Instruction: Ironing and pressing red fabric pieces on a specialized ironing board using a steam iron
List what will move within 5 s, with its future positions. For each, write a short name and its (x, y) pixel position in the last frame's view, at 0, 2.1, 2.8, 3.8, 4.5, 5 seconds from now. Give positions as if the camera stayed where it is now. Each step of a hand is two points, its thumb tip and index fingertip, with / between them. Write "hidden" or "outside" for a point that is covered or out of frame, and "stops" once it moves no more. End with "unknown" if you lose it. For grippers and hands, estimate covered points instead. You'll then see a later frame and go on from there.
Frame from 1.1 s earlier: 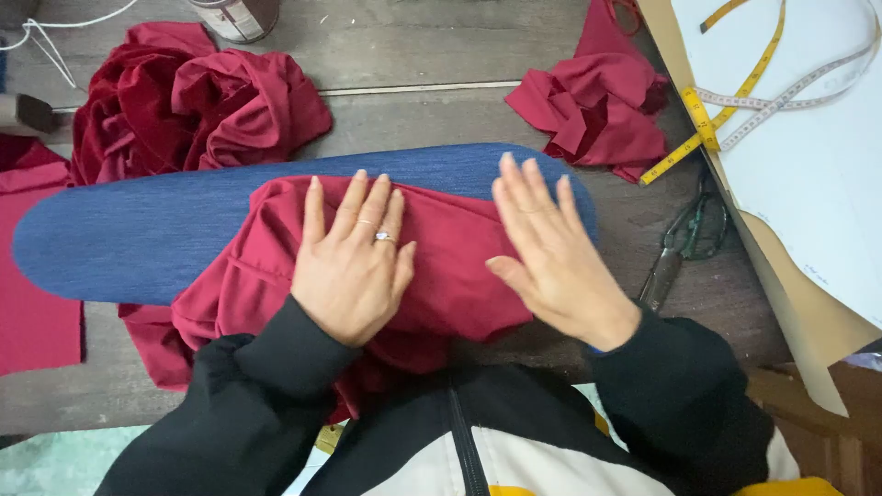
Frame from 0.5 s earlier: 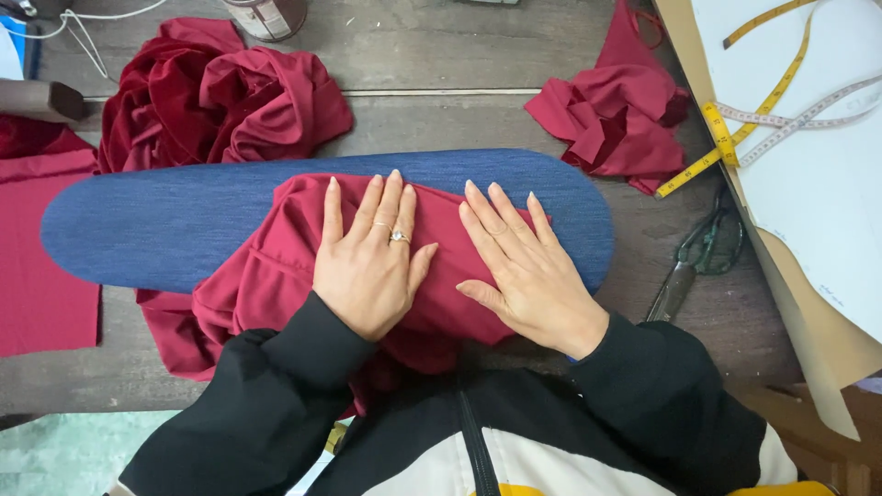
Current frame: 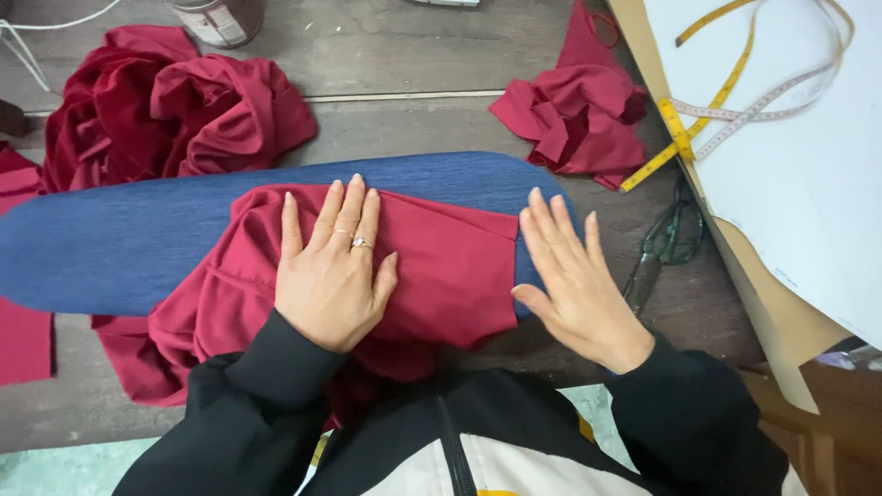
steam iron: (448, 3) outside (540, 95) (571, 176) (509, 251) (404, 219)
right hand: (513, 288)/(523, 213) outside (569, 25)/(633, 69) (574, 134)/(637, 150) (522, 234)/(550, 214) (378, 176)/(475, 163)

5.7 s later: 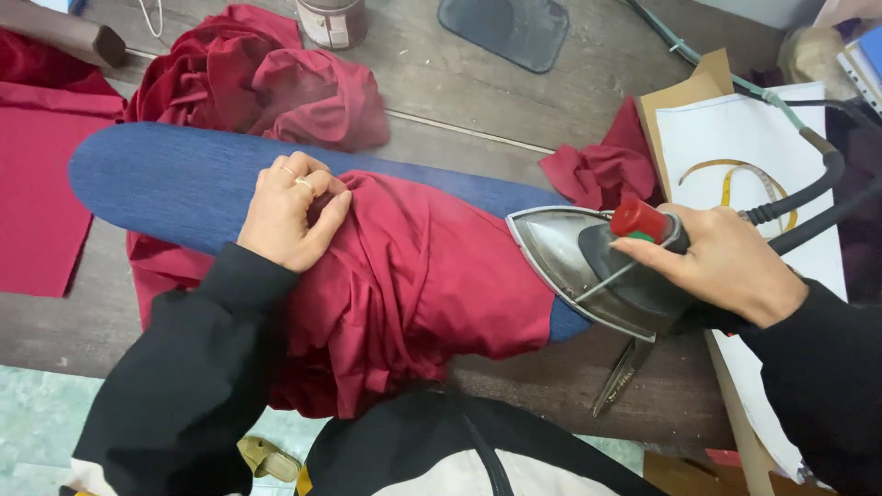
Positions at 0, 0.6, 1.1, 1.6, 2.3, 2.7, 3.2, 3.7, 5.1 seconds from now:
red fabric garment: (400, 282) (397, 280) (400, 275) (403, 282) (399, 281) (415, 290) (393, 283) (401, 277) (325, 190)
steam iron: (606, 265) (504, 208) (573, 249) (621, 210) (512, 24) (499, 37) stops
right hand: (619, 243)/(640, 244) (474, 156)/(556, 158) (558, 209)/(606, 206) (613, 156)/(651, 179) outside/(542, 16) (521, 68)/(512, 24) (467, 242)/(454, 188) (503, 248)/(505, 200) (603, 323)/(612, 318)

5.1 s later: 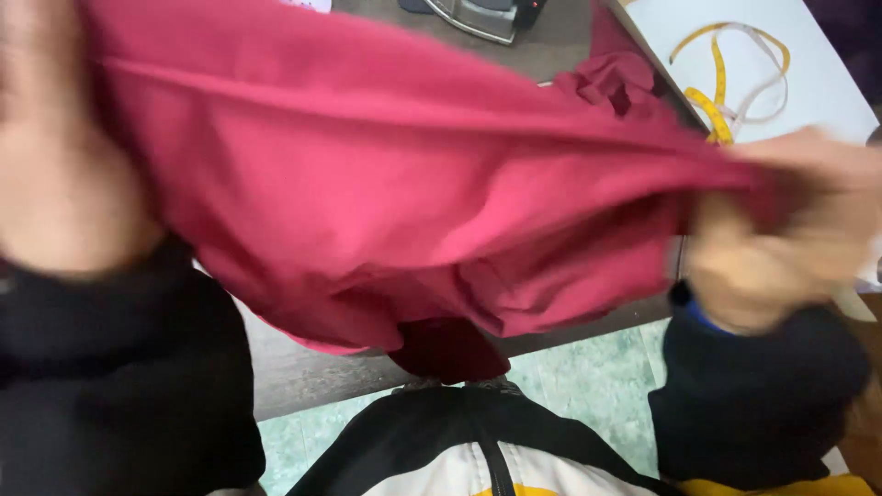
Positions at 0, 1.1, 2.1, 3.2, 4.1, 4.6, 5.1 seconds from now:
red fabric garment: (400, 186) (437, 247) (433, 258) (448, 257) (436, 266) (320, 355) (340, 356)
right hand: (709, 169)/(720, 157) (554, 279)/(555, 273) (626, 209)/(629, 205) (566, 255)/(572, 239) (579, 258)/(583, 260) (508, 344)/(507, 338) (634, 272)/(630, 263)

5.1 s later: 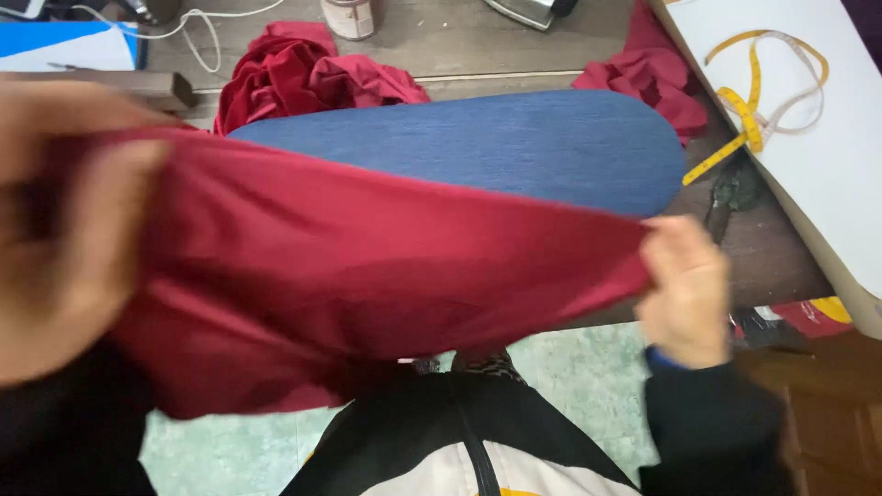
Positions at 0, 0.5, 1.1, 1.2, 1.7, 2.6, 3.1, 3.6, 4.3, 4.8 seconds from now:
red fabric garment: (351, 269) (507, 243) (519, 211) (522, 209) (518, 207) (544, 234) (549, 204) (542, 191) (545, 183) (538, 183)
left hand: (202, 132)/(195, 113) (413, 184)/(391, 182) (450, 129)/(432, 142) (450, 131)/(430, 143) (461, 142)/(439, 143) (437, 233)/(455, 218) (453, 106)/(420, 123) (478, 113)/(466, 99) (462, 120)/(444, 111) (468, 122)/(461, 140)
right hand: (649, 241)/(646, 231) (763, 226)/(755, 222) (676, 152)/(678, 161) (679, 155)/(681, 159) (640, 162)/(641, 149) (717, 212)/(704, 212) (697, 146)/(701, 151) (666, 142)/(675, 144) (694, 142)/(687, 132) (627, 166)/(613, 129)

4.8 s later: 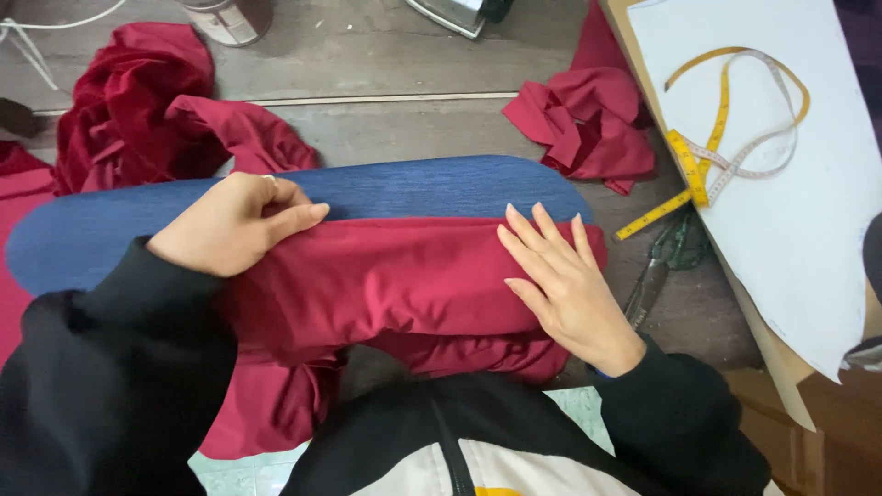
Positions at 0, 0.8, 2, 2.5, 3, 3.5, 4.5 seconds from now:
red fabric garment: (400, 296) (383, 293) (374, 306) (377, 306) (382, 307) (412, 296) (405, 299)
left hand: (317, 214)/(315, 230) (312, 233)/(309, 205) (310, 245)/(304, 226) (302, 227)/(305, 231) (318, 228)/(315, 235) (316, 222)/(296, 230) (383, 291)/(361, 231)
right hand: (510, 278)/(496, 232) (393, 241)/(384, 219) (333, 226)/(333, 234) (332, 239)/(341, 237) (344, 235)/(342, 241) (524, 244)/(520, 236) (515, 278)/(506, 225)

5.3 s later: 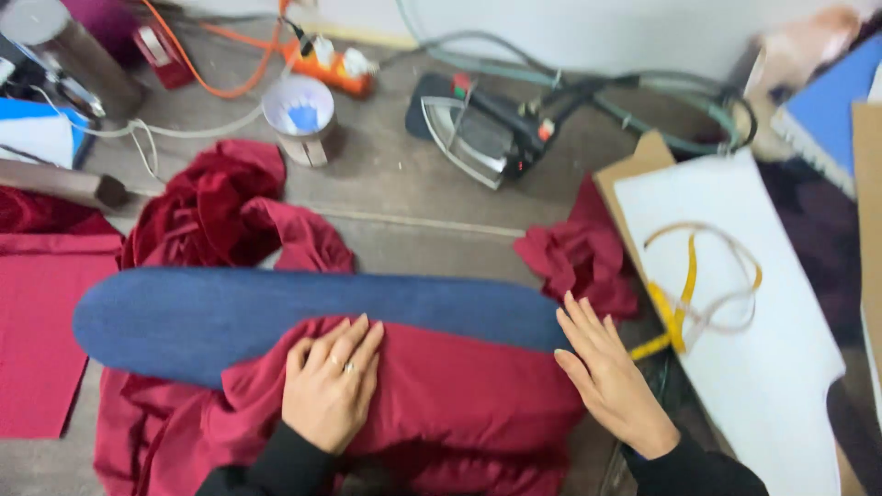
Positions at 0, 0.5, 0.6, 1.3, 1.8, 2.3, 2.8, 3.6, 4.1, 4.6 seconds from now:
red fabric garment: (400, 400) (386, 406) (386, 406) (386, 406) (386, 406) (386, 406) (386, 406) (378, 412) (372, 411) (381, 407)
steam iron: (475, 134) (475, 134) (473, 132) (478, 157) (546, 257) (551, 371) (523, 383) (418, 380) (431, 380) (567, 387)
left hand: (374, 360)/(381, 326) (357, 354)/(373, 322) (355, 349)/(375, 323) (363, 371)/(371, 335) (363, 370)/(370, 338) (362, 368)/(366, 343) (356, 369)/(362, 343) (326, 355)/(329, 344) (311, 356)/(313, 349) (315, 348)/(306, 354)
right hand: (557, 356)/(555, 308) (499, 122)/(507, 98) (485, 113)/(496, 98) (466, 145)/(489, 147) (577, 232)/(606, 237) (585, 356)/(589, 345) (564, 364)/(552, 345) (442, 343)/(458, 329) (457, 343)/(472, 328) (599, 362)/(615, 361)

